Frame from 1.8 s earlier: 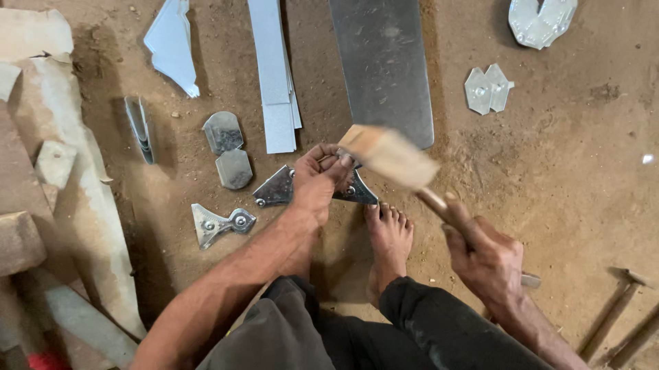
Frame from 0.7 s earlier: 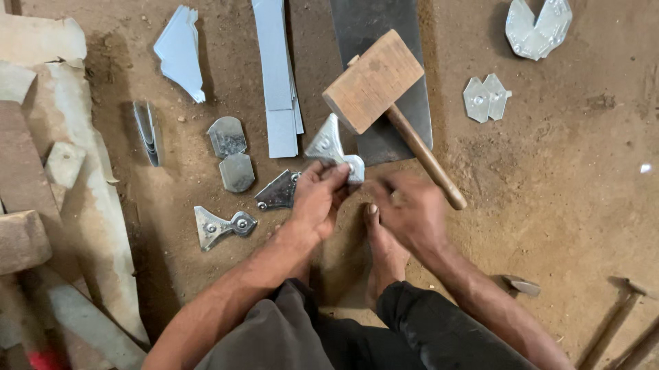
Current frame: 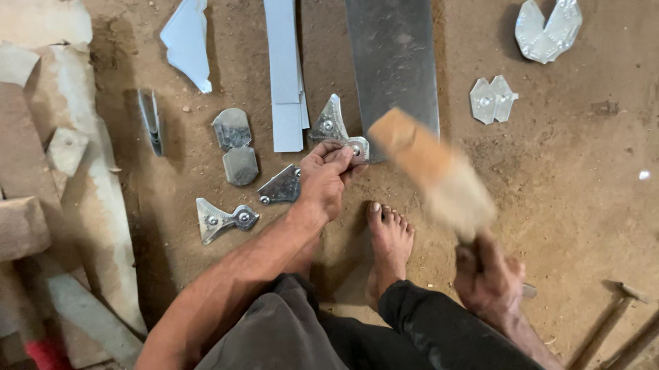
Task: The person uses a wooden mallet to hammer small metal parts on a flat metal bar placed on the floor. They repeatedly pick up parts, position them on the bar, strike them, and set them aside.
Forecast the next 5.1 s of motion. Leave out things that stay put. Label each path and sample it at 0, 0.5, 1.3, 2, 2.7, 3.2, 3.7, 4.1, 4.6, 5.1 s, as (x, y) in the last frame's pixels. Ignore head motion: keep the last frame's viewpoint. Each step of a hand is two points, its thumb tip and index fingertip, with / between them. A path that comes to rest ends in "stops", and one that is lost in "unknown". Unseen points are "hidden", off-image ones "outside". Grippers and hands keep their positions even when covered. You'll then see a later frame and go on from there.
wooden mallet with plain handle: (437, 180) (430, 160) (425, 175) (481, 141) (460, 109) (396, 67) (484, 177) (472, 154) (531, 112) (455, 106)
fishtail-shaped metal bracket: (336, 132) (339, 133) (358, 141) (371, 102) (375, 115) (387, 114) (373, 114) (388, 107) (399, 105) (389, 102)
left hand: (348, 148)/(344, 145) (350, 156)/(349, 150) (355, 163)/(352, 161) (370, 80)/(326, 39) (377, 120)/(373, 113) (384, 118)/(381, 102) (384, 104)/(378, 97) (392, 102)/(371, 78) (409, 100)/(359, 59) (397, 99)/(366, 60)
right hand: (466, 239)/(464, 221) (467, 238)/(471, 215) (465, 247)/(467, 225) (484, 231)/(495, 208) (472, 198)/(492, 170) (439, 172)/(449, 135) (484, 225)/(494, 194) (484, 233)/(498, 207) (527, 215)/(545, 187) (473, 205)/(483, 182)

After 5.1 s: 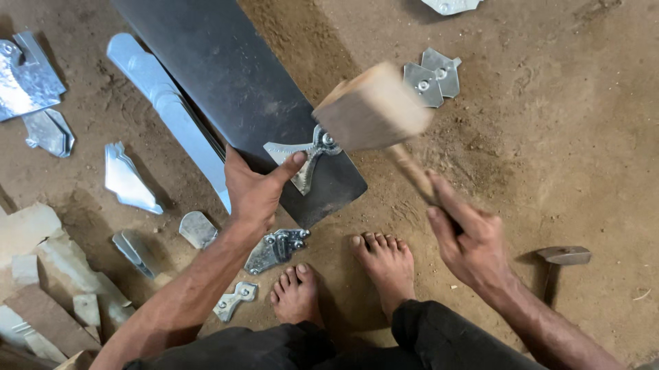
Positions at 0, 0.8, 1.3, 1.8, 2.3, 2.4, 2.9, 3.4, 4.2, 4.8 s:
wooden mallet with plain handle: (379, 119) (399, 121) (422, 144) (390, 165) (372, 206) (357, 226) (400, 168) (418, 148) (417, 119) (424, 160)
fishtail-shaped metal bracket: (303, 156) (285, 169) (292, 189) (300, 222) (319, 224) (322, 231) (294, 206) (294, 158) (294, 151) (280, 166)
left hand: (304, 155)/(263, 128) (282, 172)/(264, 136) (292, 190)/(276, 182) (292, 206)/(289, 191) (307, 209)/(305, 196) (309, 212)/(307, 199) (292, 206)/(286, 197) (297, 159)/(278, 136) (290, 151)/(272, 133) (281, 164)/(268, 160)
right hand: (445, 213)/(448, 183) (445, 210)/(452, 179) (453, 221)/(462, 193) (450, 250)/(458, 212) (442, 257)/(432, 241) (440, 263)/(432, 240) (459, 240)/(462, 209) (466, 234)/(476, 200) (457, 212)/(463, 180) (426, 221)/(423, 205)

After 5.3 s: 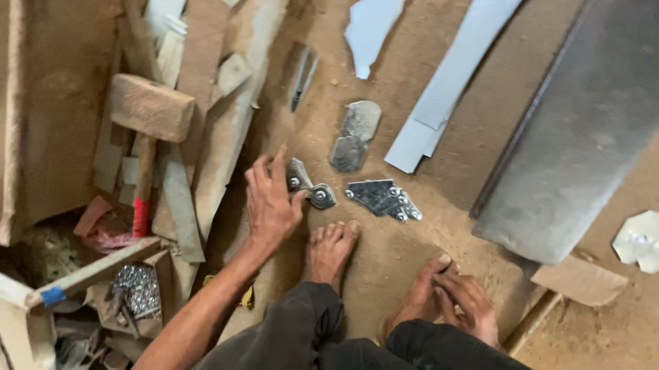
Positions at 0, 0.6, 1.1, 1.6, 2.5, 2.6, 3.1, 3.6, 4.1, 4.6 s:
stack of fishtail-shaped metal brackets: (308, 189) (404, 245) (569, 258) (597, 226) (587, 188) (603, 187) (637, 219) (651, 233) (606, 193) (615, 187)
left hand: (301, 193)/(282, 157) (404, 250)/(403, 226) (552, 301)/(611, 206) (560, 277)/(607, 163) (536, 258)/(598, 151) (543, 260)/(599, 154) (554, 278)/(615, 151) (544, 258)/(588, 134) (551, 259)/(601, 139) (547, 266)/(602, 155)
right hand: (442, 290)/(441, 277) (408, 293)/(430, 257) (532, 233)/(564, 230) (567, 212)/(601, 212) (520, 201)/(568, 200) (539, 194)/(565, 188) (561, 215)/(600, 211) (588, 212)/(622, 210) (552, 195)/(624, 199) (561, 190)/(581, 200)

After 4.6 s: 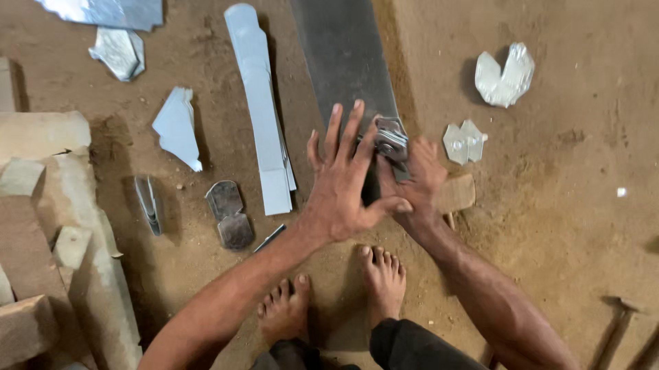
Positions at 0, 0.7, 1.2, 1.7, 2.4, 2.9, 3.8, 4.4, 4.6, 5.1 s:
stack of fishtail-shaped metal brackets: (388, 139) (388, 143) (376, 162) (205, 259) (182, 255) stops
stack of small double-hexagon metal plates: (464, 142) (464, 142) (464, 142) (464, 142) (464, 142) (465, 141) (290, 175) (66, 82) (81, 80) (63, 82)
left hand: (404, 209)/(374, 122) (396, 196)/(363, 117) (398, 206)/(362, 126) (210, 275)/(206, 259) (180, 271)/(168, 245) (270, 216)/(258, 195) (277, 184)/(283, 182) (50, 63)/(32, 63) (71, 48)/(26, 24) (262, 73)/(224, 52)
right hand: (381, 154)/(395, 152) (373, 152)/(381, 154) (360, 168)/(364, 150) (341, 254)/(335, 235) (452, 186)/(459, 171) (454, 143)/(479, 128) (297, 209)/(274, 185) (396, 192)/(419, 162) (407, 193)/(414, 178) (400, 189)/(399, 184)

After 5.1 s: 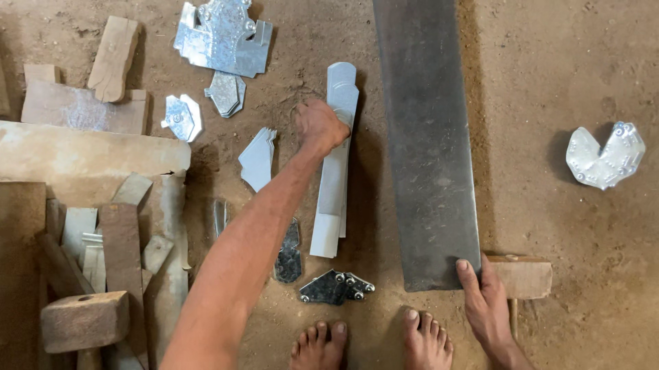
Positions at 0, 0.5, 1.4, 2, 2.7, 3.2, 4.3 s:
wooden mallet with plain handle: (518, 283) (518, 283) (518, 283) (518, 283) (518, 291) (552, 226) (486, 261)
stack of long metal strips: (335, 160) (295, 81) (292, 100) stops
stack of V-shaped metal plates: (604, 157) (604, 157) (602, 165) (556, 210) stops
V-shaped metal plate: hidden hidden hidden (558, 220) (420, 223) (417, 222) (410, 223)
left hand: (341, 124)/(311, 102) (318, 47)/(275, 3) (351, 220)/(347, 200) (354, 273)/(353, 253) (384, 223)/(379, 212) (394, 217)/(389, 212) (387, 236)/(394, 233)
right hand: (463, 262)/(462, 253) (466, 266)/(471, 254) (587, 157)/(636, 147) (583, 215)/(604, 204) (484, 323)/(521, 308) (558, 331)/(559, 327) (519, 355)/(532, 317)

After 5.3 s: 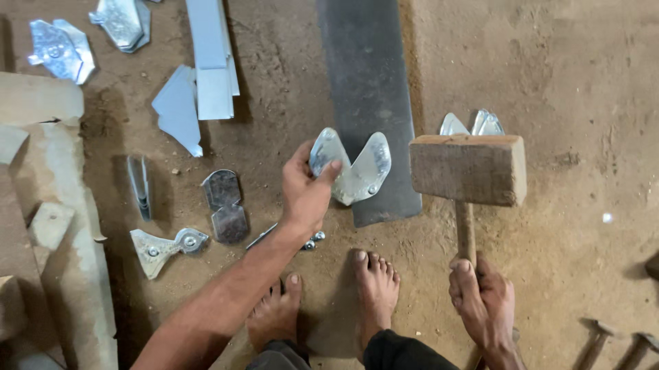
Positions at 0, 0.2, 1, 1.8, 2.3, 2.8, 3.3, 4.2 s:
wooden mallet with plain handle: (467, 180) (442, 163) (403, 179) (408, 180) (384, 174) (486, 158) (435, 162) (473, 166)
V-shaped metal plate: (351, 173) (345, 187) (352, 195) (355, 194) (355, 196) (357, 180) (393, 167) (385, 169)
left hand: (335, 162)/(324, 138) (327, 177)/(325, 154) (338, 179)/(334, 154) (341, 177)/(338, 155) (343, 176)/(339, 152) (343, 169)/(332, 144) (381, 206)/(402, 166) (375, 212)/(392, 169)
right hand: (463, 264)/(454, 271) (449, 248)/(441, 252) (435, 231)/(440, 224) (437, 228)/(440, 210) (426, 226)/(431, 198) (480, 233)/(476, 225) (451, 234)/(453, 208) (481, 229)/(495, 202)

